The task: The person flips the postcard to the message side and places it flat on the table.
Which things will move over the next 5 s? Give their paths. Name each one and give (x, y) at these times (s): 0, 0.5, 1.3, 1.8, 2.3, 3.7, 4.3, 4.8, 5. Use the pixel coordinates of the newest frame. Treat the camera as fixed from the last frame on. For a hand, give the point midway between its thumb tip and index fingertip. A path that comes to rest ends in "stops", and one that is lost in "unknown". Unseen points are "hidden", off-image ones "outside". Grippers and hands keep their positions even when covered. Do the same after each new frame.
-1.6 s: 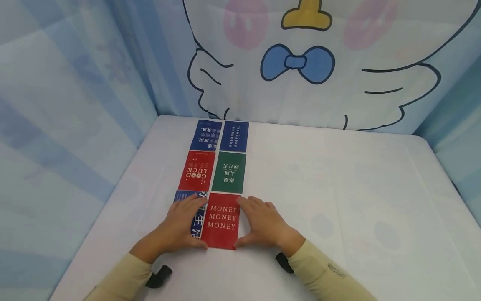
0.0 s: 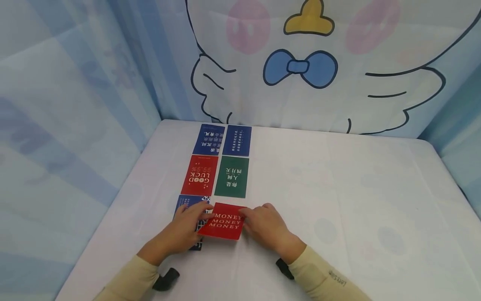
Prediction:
red MONEY postcard with white back: (224, 222) (224, 205) (226, 208) (225, 219) (225, 223) stops
left hand: (210, 221) (208, 202) (216, 208) (217, 217) (218, 222) (217, 218) (225, 182) (231, 182) (231, 182)
right hand: (243, 217) (245, 201) (241, 206) (238, 214) (238, 218) (238, 216) (247, 182) (241, 185) (242, 184)

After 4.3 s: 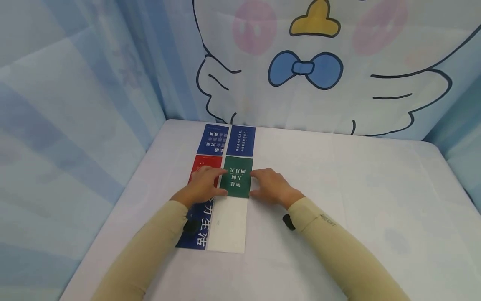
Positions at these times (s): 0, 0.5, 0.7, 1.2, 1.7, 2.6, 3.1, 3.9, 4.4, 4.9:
green postcard with white back: (237, 176) (237, 177) (237, 177) (238, 173) (237, 171) (236, 162) (237, 167) (237, 174) stops
left hand: (230, 182) (235, 182) (235, 182) (236, 179) (230, 176) (223, 155) (228, 165) (230, 173) stops
right hand: (251, 182) (245, 185) (246, 185) (247, 180) (250, 173) (253, 161) (250, 165) (249, 173) stops

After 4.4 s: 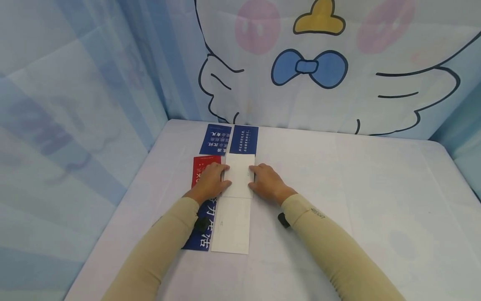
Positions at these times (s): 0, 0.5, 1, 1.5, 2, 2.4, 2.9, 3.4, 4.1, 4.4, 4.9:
left hand: (232, 175) (231, 176) (232, 176) (232, 175) (230, 157) (237, 148) (241, 147) (242, 149) (242, 149) (241, 148) (236, 137)
right hand: (251, 175) (251, 175) (250, 176) (250, 177) (257, 165) (264, 149) (254, 147) (251, 149) (251, 149) (252, 147) (259, 136)

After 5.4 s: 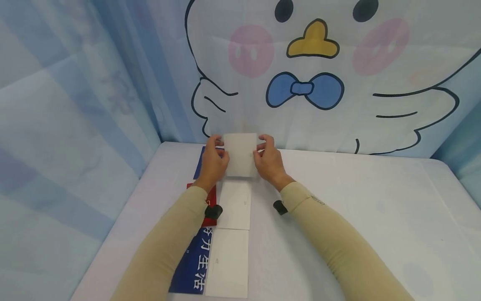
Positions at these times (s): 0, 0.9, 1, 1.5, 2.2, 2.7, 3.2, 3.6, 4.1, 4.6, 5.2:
blue postcard with two lines of small text: (240, 155) (240, 152) (240, 154) (240, 160) (240, 162) stops
left hand: (227, 145) (232, 155) (232, 155) (233, 162) (233, 165) (234, 166) (237, 165) (232, 176) (215, 216) (200, 255) (189, 270)
right hand: (258, 144) (253, 153) (253, 154) (251, 161) (249, 167) (249, 167) (249, 166) (256, 178) (248, 221) (223, 252) (198, 284)

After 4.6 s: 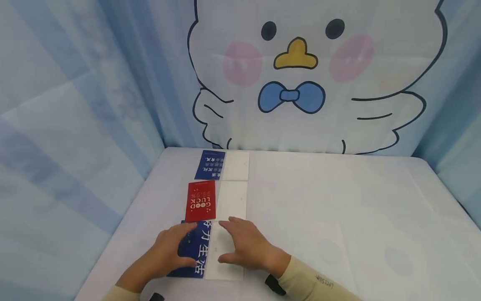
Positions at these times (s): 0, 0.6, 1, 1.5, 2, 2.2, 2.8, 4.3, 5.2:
blue postcard with large white characters: (192, 247) (189, 247) (189, 247) (189, 247) (189, 245) (189, 242) (185, 244) (182, 231) (188, 247)
left hand: (200, 242) (190, 257) (190, 258) (190, 258) (188, 256) (185, 253) (177, 248) (169, 222) (180, 237)
right hand: (220, 238) (198, 268) (198, 269) (198, 266) (199, 258) (199, 255) (198, 252) (200, 225) (203, 239)

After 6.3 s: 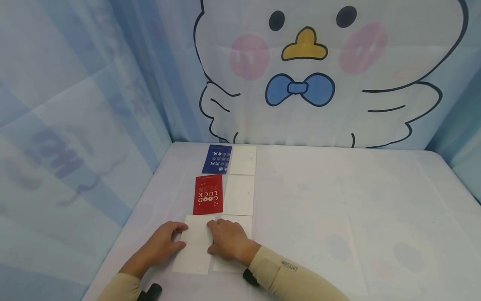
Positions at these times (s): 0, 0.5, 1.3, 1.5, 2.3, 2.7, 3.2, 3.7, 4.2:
left hand: (188, 234) (190, 234) (197, 214) (201, 207) (205, 204) stops
right hand: (211, 237) (210, 237) (216, 212) (218, 208) (217, 209) (217, 207) stops

